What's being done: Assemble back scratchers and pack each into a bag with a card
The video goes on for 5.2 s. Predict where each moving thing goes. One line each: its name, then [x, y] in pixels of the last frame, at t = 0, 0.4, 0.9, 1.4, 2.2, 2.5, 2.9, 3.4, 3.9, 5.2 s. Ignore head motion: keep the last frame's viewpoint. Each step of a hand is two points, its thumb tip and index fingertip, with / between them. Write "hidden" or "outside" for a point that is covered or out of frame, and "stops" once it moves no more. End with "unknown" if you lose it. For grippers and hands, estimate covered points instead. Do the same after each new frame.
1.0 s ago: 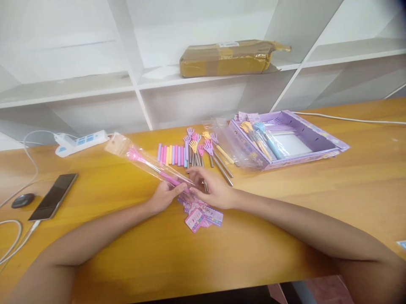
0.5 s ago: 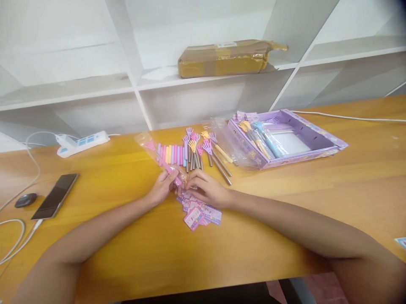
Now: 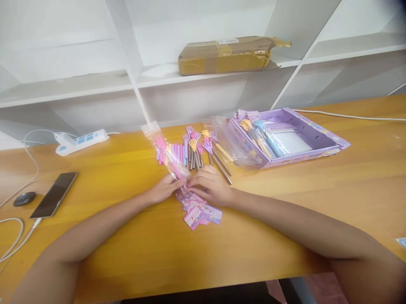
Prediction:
pink back scratcher in clear plastic bag: [169, 160] [169, 159] [168, 159] [166, 163] [166, 162] [166, 162] [170, 161] [178, 157] [192, 183] [186, 234]
left hand: [187, 179]/[184, 190] [185, 181]/[184, 193] [192, 195]/[193, 189] [191, 189]/[188, 196] [190, 188]/[187, 194] [190, 189]/[187, 195] [189, 189]/[187, 191] [187, 186]/[183, 191] [179, 190]/[181, 197] [174, 166]/[176, 181]
right hand: [188, 190]/[188, 187] [186, 192]/[188, 187] [187, 193]/[190, 177] [186, 187]/[197, 184] [189, 182]/[199, 186] [189, 182]/[199, 186] [189, 184]/[197, 186] [193, 180]/[201, 187] [187, 183]/[191, 190] [212, 213]/[216, 213]

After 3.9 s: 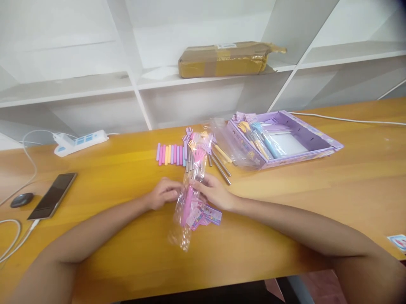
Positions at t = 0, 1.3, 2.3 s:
pink back scratcher in clear plastic bag: [192, 184] [187, 234] [188, 231]
small pink printed card: hidden [207, 210] [189, 173]
left hand: [179, 191]/[181, 198] [174, 167]/[176, 182] [185, 180]/[187, 179]
right hand: [187, 184]/[191, 190] [212, 213]/[215, 214] [195, 178]/[185, 179]

